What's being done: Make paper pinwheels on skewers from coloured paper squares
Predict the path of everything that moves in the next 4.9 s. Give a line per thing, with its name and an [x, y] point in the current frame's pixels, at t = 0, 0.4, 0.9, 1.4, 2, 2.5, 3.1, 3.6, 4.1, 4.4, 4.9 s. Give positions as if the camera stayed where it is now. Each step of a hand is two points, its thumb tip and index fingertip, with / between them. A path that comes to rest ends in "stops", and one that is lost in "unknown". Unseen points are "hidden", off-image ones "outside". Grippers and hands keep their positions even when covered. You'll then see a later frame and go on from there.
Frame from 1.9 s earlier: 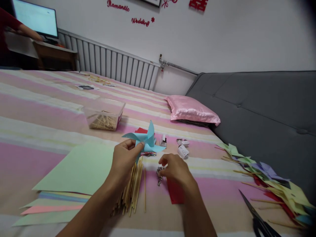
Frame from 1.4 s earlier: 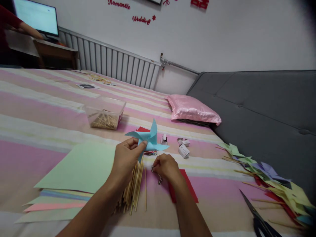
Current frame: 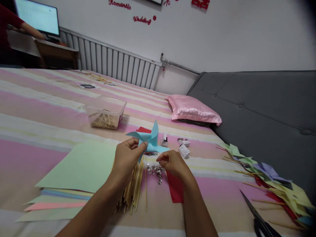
right hand: [164, 164]/[156, 162] [163, 155]/[162, 153] [173, 146]/[173, 143] [157, 151]/[157, 149] [164, 153]/[162, 152] [165, 160]/[160, 159] [160, 164]/[156, 166] [151, 162]/[148, 162] [152, 162]/[149, 159] [156, 162]/[152, 161] [158, 162]/[154, 164]

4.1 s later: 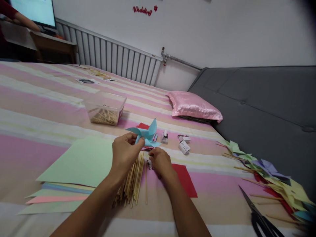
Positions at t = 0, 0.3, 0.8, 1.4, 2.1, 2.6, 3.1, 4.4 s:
light blue paper pinwheel: [146, 136] [147, 135] [147, 136] [146, 135] [146, 135] [147, 135] [147, 135] [155, 139]
left hand: [144, 139]/[144, 140] [145, 139]/[145, 141] [145, 139]/[145, 140] [145, 139]/[145, 141] [145, 139]/[144, 141] [144, 139]/[145, 141] [145, 139]/[145, 141] [156, 143]/[151, 148]
right hand: [152, 157]/[149, 155] [155, 158]/[151, 157] [158, 158]/[154, 159] [159, 155]/[154, 154] [162, 159]/[155, 159] [160, 158]/[152, 156] [159, 161]/[154, 161] [159, 144]/[158, 145]

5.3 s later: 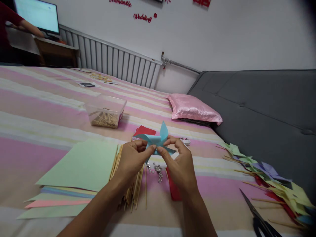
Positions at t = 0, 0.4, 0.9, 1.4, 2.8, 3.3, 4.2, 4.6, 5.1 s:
light blue paper pinwheel: [157, 142] [158, 142] [159, 143] [162, 144] [171, 148] [169, 148] [164, 164] [164, 162] [159, 161]
wooden skewer: hidden hidden hidden hidden hidden hidden [144, 144] [153, 150] [153, 151]
left hand: [158, 146]/[151, 152] [157, 147]/[156, 150] [157, 148]/[157, 151] [161, 153]/[160, 149] [127, 166]/[125, 164] [125, 167]/[119, 172] [146, 147]/[154, 149] [150, 155]/[152, 163] [150, 154]/[150, 163]
right hand: [160, 147]/[164, 146] [158, 147]/[157, 141] [158, 146]/[156, 143] [161, 146]/[159, 144] [168, 147]/[167, 146] [167, 149]/[166, 148] [164, 160]/[163, 159] [165, 156]/[166, 155] [164, 156]/[163, 155]

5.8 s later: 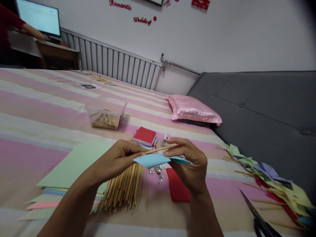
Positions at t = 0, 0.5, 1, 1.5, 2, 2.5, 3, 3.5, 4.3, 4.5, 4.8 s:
light blue paper pinwheel: [160, 159] [160, 159] [160, 159] [160, 160] [162, 159] [169, 143] [166, 133] [165, 128] [170, 138] [170, 140] [173, 143]
wooden skewer: [152, 151] [151, 152] [151, 152] [151, 153] [151, 154] [151, 150] [151, 145] [151, 142] [153, 149] [154, 151] [156, 153]
silver thumbtack: hidden hidden hidden hidden hidden [169, 145] [166, 133] [165, 128] [170, 138] [170, 140] [173, 143]
left hand: [151, 158]/[158, 160] [150, 157]/[157, 158] [150, 159]/[158, 158] [150, 156]/[156, 160] [150, 158]/[160, 161] [151, 152]/[151, 160] [151, 151]/[153, 156] [151, 149]/[154, 153] [155, 155]/[155, 163] [155, 156]/[155, 164] [156, 158]/[155, 169]
right hand: [165, 156]/[166, 155] [164, 155]/[165, 154] [165, 156]/[165, 155] [165, 156]/[167, 157] [166, 155]/[172, 154] [171, 145]/[176, 139] [182, 139]/[184, 138] [167, 143]/[174, 143] [187, 139]/[191, 131] [178, 142]/[178, 137] [174, 143]/[173, 143]

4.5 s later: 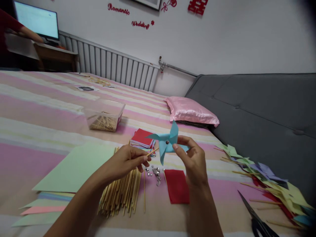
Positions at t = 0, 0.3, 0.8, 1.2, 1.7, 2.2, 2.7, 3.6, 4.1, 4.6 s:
light blue paper pinwheel: [167, 142] [170, 145] [171, 146] [171, 145] [166, 138] [163, 131] [157, 124] [168, 125] [180, 119] [263, 144]
wooden skewer: [152, 153] [153, 155] [154, 157] [155, 157] [151, 150] [150, 146] [147, 140] [159, 146] [168, 137] [246, 159]
silver thumbtack: [167, 142] [170, 145] [168, 142] [168, 141] [166, 138] [163, 131] [157, 124] [168, 125] [180, 119] [263, 144]
left hand: [152, 158]/[152, 166] [153, 160]/[152, 171] [155, 162]/[151, 176] [156, 162]/[152, 176] [154, 156]/[154, 163] [150, 152]/[153, 155] [149, 147]/[151, 150] [159, 159]/[158, 171] [160, 164]/[157, 156] [178, 210]/[173, 207]
right hand: [175, 144]/[175, 139] [171, 145]/[170, 144] [170, 146]/[170, 145] [171, 146]/[171, 146] [175, 143]/[184, 129] [162, 149]/[166, 140] [162, 153]/[164, 141] [155, 146]/[152, 151] [163, 141]/[158, 145] [235, 165]/[232, 164]

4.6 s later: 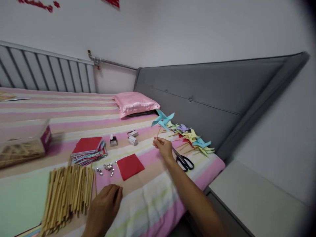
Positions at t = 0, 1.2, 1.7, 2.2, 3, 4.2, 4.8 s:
light blue paper pinwheel: [163, 120] hidden [176, 127] stops

